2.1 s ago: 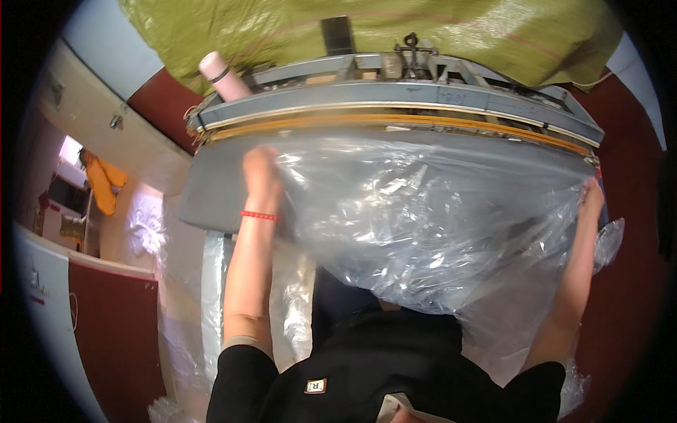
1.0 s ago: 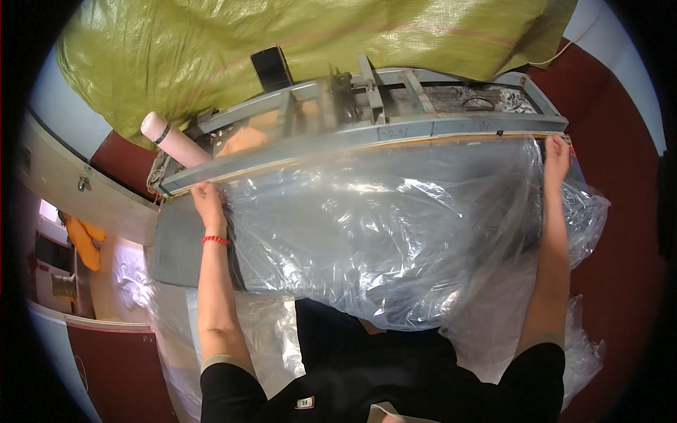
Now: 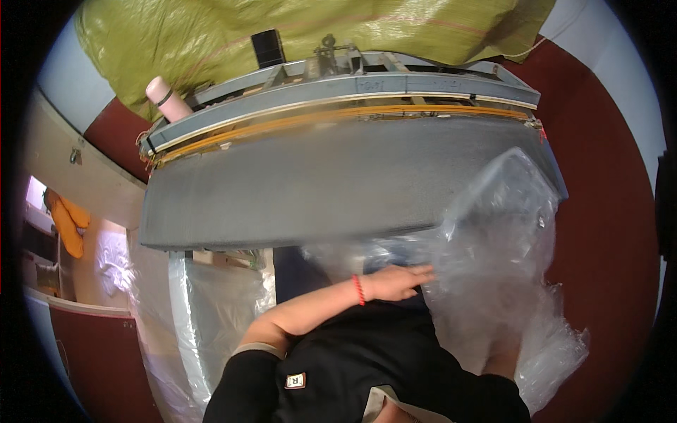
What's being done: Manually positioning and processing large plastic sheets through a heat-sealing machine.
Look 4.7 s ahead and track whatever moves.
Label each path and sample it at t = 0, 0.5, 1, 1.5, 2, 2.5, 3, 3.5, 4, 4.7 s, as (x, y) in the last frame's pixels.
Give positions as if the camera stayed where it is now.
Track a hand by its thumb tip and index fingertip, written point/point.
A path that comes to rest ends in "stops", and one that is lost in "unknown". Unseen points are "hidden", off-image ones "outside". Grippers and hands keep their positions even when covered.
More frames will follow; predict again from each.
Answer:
large clear plastic sheet: (492, 259) (482, 299) stops
large clear plastic sheet: (201, 312) (201, 312) (180, 325) (139, 328) (153, 323) (224, 282) (201, 221) (303, 123) (326, 165) (169, 321)
left hand: (410, 293)/(428, 277) (251, 264)/(249, 256) (183, 310)/(183, 309) (190, 303)/(186, 300) (208, 245)/(194, 231) (140, 248)/(143, 243) (168, 218)/(161, 211) (196, 180)/(184, 171) (166, 196)/(155, 189) (179, 359)/(172, 362)

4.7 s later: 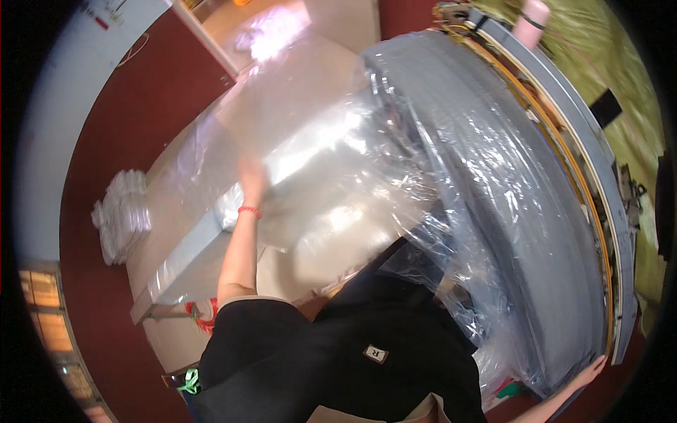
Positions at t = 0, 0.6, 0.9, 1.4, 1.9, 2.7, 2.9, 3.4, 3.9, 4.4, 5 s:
large clear plastic sheet: (381, 174) (349, 172) (415, 198) (517, 278) (550, 335) (524, 320) (505, 298) (528, 313) (527, 311) (526, 314) (494, 240)
left hand: (259, 161)/(247, 153) (183, 211)/(182, 210) (403, 157)/(419, 148) (534, 109)/(539, 104) (530, 137)/(525, 141) (515, 139)/(511, 144) (515, 137)/(511, 141) (514, 138)/(509, 142) (510, 135)/(506, 138) (522, 137)/(520, 140) (374, 3)/(374, 0)
right hand: (604, 355)/(608, 353) (614, 329)/(619, 324) (578, 261)/(582, 245) (520, 358)/(530, 347) unknown

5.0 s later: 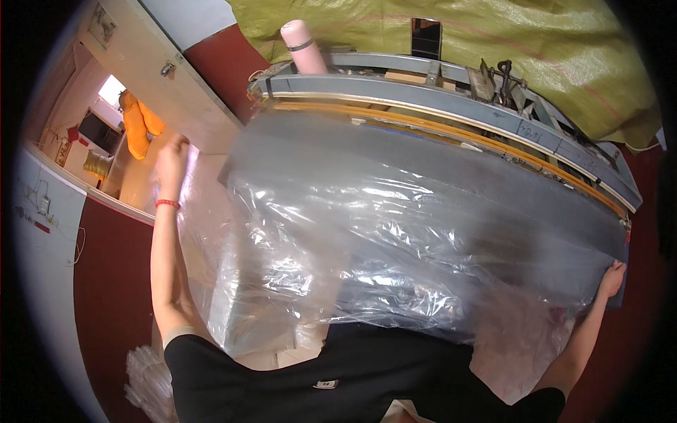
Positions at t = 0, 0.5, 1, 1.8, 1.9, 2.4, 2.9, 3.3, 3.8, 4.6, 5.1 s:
large clear plastic sheet: (381, 254) (376, 254) (385, 247) (400, 257) (417, 253) (463, 227) (474, 217) (463, 216) (433, 235) (447, 246) (450, 231)
left hand: (188, 147)/(188, 144) (234, 188)/(236, 184) (288, 169)/(280, 149) (310, 150)/(301, 146) (324, 145)/(321, 142) (274, 112)/(277, 115) (284, 105)/(285, 108) (283, 106)/(286, 106) (286, 137)/(289, 135) (227, 155)/(228, 152) (231, 150)/(233, 147)
right hand: (618, 259)/(618, 264) (619, 260)/(619, 267) (619, 264)/(619, 269) (635, 321)/(637, 315) (635, 321)/(633, 314) (619, 217)/(617, 220) (625, 217)/(623, 221) (627, 211)/(620, 215) (638, 265)/(638, 260) (588, 228)/(593, 223) (595, 203)/(593, 207)

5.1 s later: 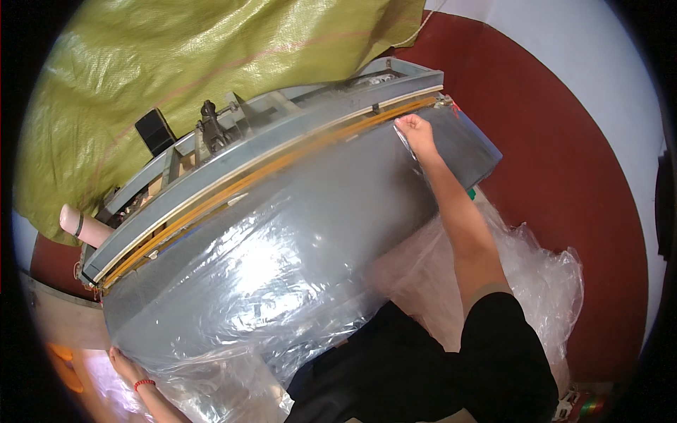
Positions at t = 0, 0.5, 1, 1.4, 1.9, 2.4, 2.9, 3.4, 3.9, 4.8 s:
large clear plastic sheet: (286, 275) (280, 254) (281, 254) (282, 259) (236, 344) (254, 354) (271, 330) (320, 269) (345, 247) (278, 317)
left hand: (114, 348)/(113, 344) (102, 318)/(105, 317) (103, 313)/(106, 313) (110, 322)/(110, 320) (129, 341)/(130, 339) (192, 380)/(190, 377) (81, 350)/(76, 346) (112, 323)/(108, 322) (401, 255)/(391, 258) (283, 408)/(286, 402)
right hand: (393, 123)/(395, 126) (389, 114)/(395, 117) (412, 107)/(406, 115) (420, 119)/(419, 122) (252, 237)/(240, 215) (284, 243)/(286, 239) (514, 134)/(514, 134) (480, 135)/(481, 136) (473, 133)/(479, 137) (474, 130)/(478, 131)

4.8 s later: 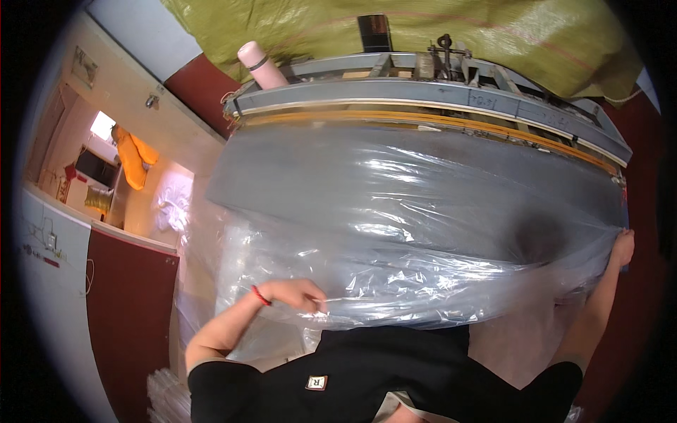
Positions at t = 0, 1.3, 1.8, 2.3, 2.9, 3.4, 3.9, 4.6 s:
large clear plastic sheet: (386, 243) (387, 235) (413, 231) (440, 211) (429, 207) (387, 224) (350, 249) (413, 243)
left hand: (316, 312)/(322, 311) (299, 154)/(298, 144) (297, 130)/(295, 132) (256, 120)/(257, 127) (253, 123)/(254, 124) (260, 147)/(261, 147) (259, 182)/(235, 153) (338, 200)/(334, 180)
right hand: (626, 228)/(628, 233) (640, 242)/(635, 240) (656, 253)/(652, 248) (613, 171)/(612, 175) (621, 176)/(617, 180) (654, 228)/(659, 228) (339, 166)/(346, 164) (610, 223)/(611, 225)

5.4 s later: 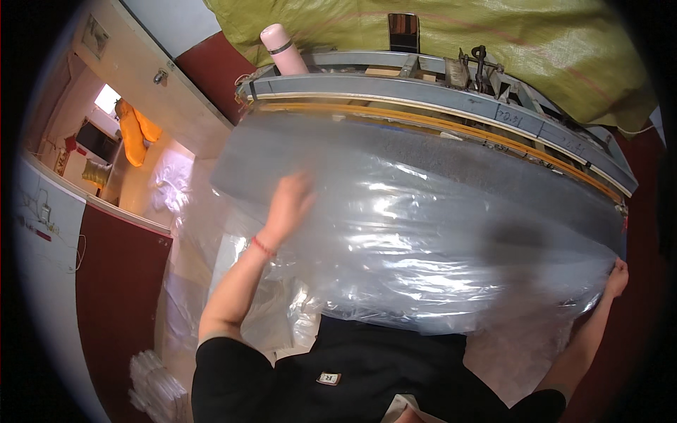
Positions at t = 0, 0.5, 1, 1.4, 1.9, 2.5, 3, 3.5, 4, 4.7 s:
large clear plastic sheet: (407, 249) (406, 251) (405, 252) (406, 247) (410, 246) (415, 245) (419, 243) (451, 228) (455, 215) (453, 229)
left hand: (312, 195)/(308, 179) (317, 155)/(311, 136) (338, 225)/(336, 207) (314, 164)/(318, 164) (348, 240)/(348, 205) (364, 214)/(360, 183) (351, 151)/(346, 136) (303, 110)/(305, 114) (293, 105)/(291, 110) (293, 120)/(294, 132)
right hand: (620, 257)/(620, 259) (622, 257)/(623, 260) (622, 256)/(623, 260) (622, 257)/(623, 261) (621, 255)/(622, 259) (621, 258)/(622, 261) (626, 261)/(625, 260) (624, 219)/(623, 220) (607, 189)/(607, 194) (620, 222)/(619, 223)

